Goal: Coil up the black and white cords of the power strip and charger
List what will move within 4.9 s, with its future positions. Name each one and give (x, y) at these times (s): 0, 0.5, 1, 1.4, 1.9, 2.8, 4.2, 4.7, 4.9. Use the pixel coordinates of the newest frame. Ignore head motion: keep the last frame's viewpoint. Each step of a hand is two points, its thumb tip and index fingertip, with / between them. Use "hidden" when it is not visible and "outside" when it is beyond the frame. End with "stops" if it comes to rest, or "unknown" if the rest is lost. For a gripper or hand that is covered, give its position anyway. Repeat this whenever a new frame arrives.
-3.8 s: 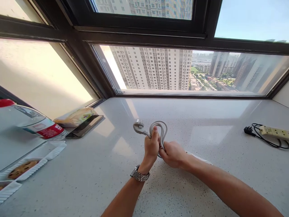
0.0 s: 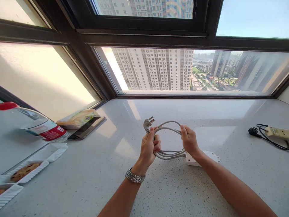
white power strip with grey-white cord: (172, 145) (168, 149) (168, 152) (171, 158) (176, 157) (174, 150) (168, 152) stops
left hand: (154, 127)/(159, 128) (155, 127)/(159, 128) (171, 138)/(170, 142) (174, 142)/(169, 149) (176, 143)/(167, 152) (173, 141)/(167, 145) (163, 131)/(161, 129) (164, 131)/(161, 139) (167, 134)/(164, 142)
right hand: (182, 126)/(184, 137) (170, 140)/(177, 150) (165, 164)/(178, 168) (172, 145)/(181, 156) (188, 126)/(185, 140) (183, 123)/(183, 135) (169, 147)/(170, 147) (164, 152)/(172, 154) (164, 151)/(174, 153)

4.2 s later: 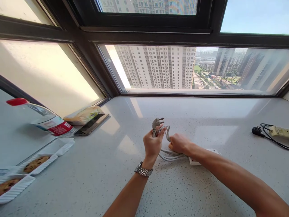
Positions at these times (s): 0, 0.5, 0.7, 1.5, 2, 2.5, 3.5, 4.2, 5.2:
white power strip with grey-white cord: (170, 149) (168, 149) (170, 150) (173, 149) (173, 146) (174, 144) (179, 146) (210, 131) (233, 115)
left hand: (165, 129)/(163, 127) (166, 129)/(163, 137) (170, 131)/(166, 139) (174, 134)/(172, 141) (167, 130)/(165, 127) (165, 130)/(162, 134) (173, 140)/(172, 131) (184, 152)/(187, 140) (179, 145)/(181, 142)
right hand: (171, 145)/(172, 145) (166, 149)/(174, 151) (166, 148)/(176, 150) (177, 124)/(175, 127) (176, 124)/(175, 127) (175, 128)/(174, 126) (182, 162)/(185, 164) (193, 156)/(190, 145) (245, 127)/(252, 123)

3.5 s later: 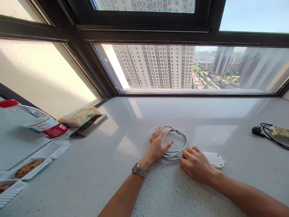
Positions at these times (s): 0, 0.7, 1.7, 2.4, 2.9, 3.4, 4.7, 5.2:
white power strip with grey-white cord: (178, 146) (210, 131) (232, 115) (232, 115) (234, 113) (237, 112) (210, 124) (220, 124)
cream power strip with black cord: (278, 132) (278, 132) (278, 132) (274, 123) (276, 128) (275, 122) (281, 133) (281, 133)
left hand: (172, 141)/(171, 131) (184, 153)/(186, 141) (178, 146)/(181, 143) (180, 146)/(182, 143) (179, 146)/(182, 144) (180, 146)/(182, 143) outside/(80, 116) unknown
right hand: (182, 163)/(184, 165) (193, 157)/(189, 146) (245, 126)/(252, 122) (253, 108)/(259, 107) (228, 126)/(230, 123) (233, 116)/(234, 113) (177, 132)/(179, 121) (218, 130)/(218, 126)

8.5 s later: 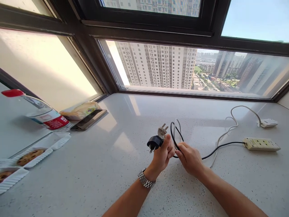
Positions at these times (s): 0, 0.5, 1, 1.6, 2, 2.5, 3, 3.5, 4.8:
white power strip with grey-white cord: (231, 128) (229, 128) (228, 128) (228, 126) (228, 126) (229, 125) (227, 125) (228, 125) (224, 120)
cream power strip with black cord: (261, 144) (259, 144) (260, 144) (259, 144) (259, 144) (258, 144) (249, 146) (249, 147) (235, 137)
left hand: (169, 135)/(166, 149) (165, 142)/(170, 133) (169, 145)/(174, 137) (173, 133)/(171, 128) (183, 141)/(184, 142) (174, 139)/(173, 130) (179, 130)/(178, 125) (171, 122)/(166, 119) (134, 126)/(130, 127)
right hand: (176, 151)/(175, 152) (171, 159)/(171, 155) (179, 143)/(178, 137) (179, 146)/(176, 147) (180, 154)/(177, 155) (197, 137)/(193, 134) (187, 155)/(193, 123) (173, 144)/(178, 140) (229, 137)/(233, 124)

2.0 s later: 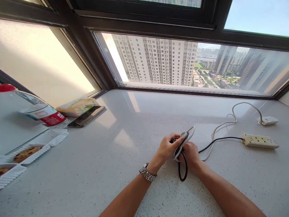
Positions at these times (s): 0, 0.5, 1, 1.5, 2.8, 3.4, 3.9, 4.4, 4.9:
white power strip with grey-white cord: (228, 124) (230, 123) (229, 122) (229, 123) (224, 118) (218, 117) (228, 117) (248, 130) (245, 136)
cream power strip with black cord: (260, 142) (259, 142) (251, 144) (251, 145) (235, 134) (223, 124) (191, 118) (173, 124) (257, 134)
left hand: (183, 138)/(184, 140) (173, 137)/(172, 127) (179, 128)/(178, 122) (170, 120)/(166, 116) (133, 123)/(129, 124) (145, 132)/(143, 129) (167, 137)/(162, 127) (166, 141)/(163, 130) (163, 138)/(165, 136)
right hand: (179, 151)/(177, 152) (197, 135)/(193, 132) (187, 152)/(193, 121) (173, 142)/(178, 138) (229, 135)/(233, 122) (214, 126)/(217, 115) (177, 112)/(186, 111) (170, 100)/(168, 110) (235, 119)/(243, 118)

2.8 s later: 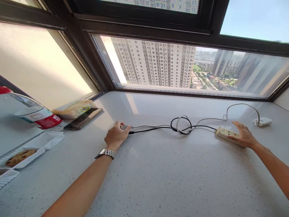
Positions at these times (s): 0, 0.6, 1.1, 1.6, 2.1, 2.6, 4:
white power strip with grey-white cord: (221, 119) (215, 118) (225, 119) (244, 131) (241, 137) (244, 142) (156, 116)
cream power strip with black cord: (231, 136) (220, 125) (188, 120) (171, 126) (252, 135) (258, 145) (160, 109)
left hand: (131, 125)/(127, 127) (143, 135)/(141, 132) (165, 139)/(160, 129) (163, 143)/(161, 132) (161, 140)/(163, 138) (161, 141)/(163, 138) (173, 121)/(172, 114)
right hand: (226, 136)/(230, 123) (211, 127)/(215, 116) (175, 114)/(184, 113) (167, 102)/(165, 113) (232, 121)/(240, 119) unknown

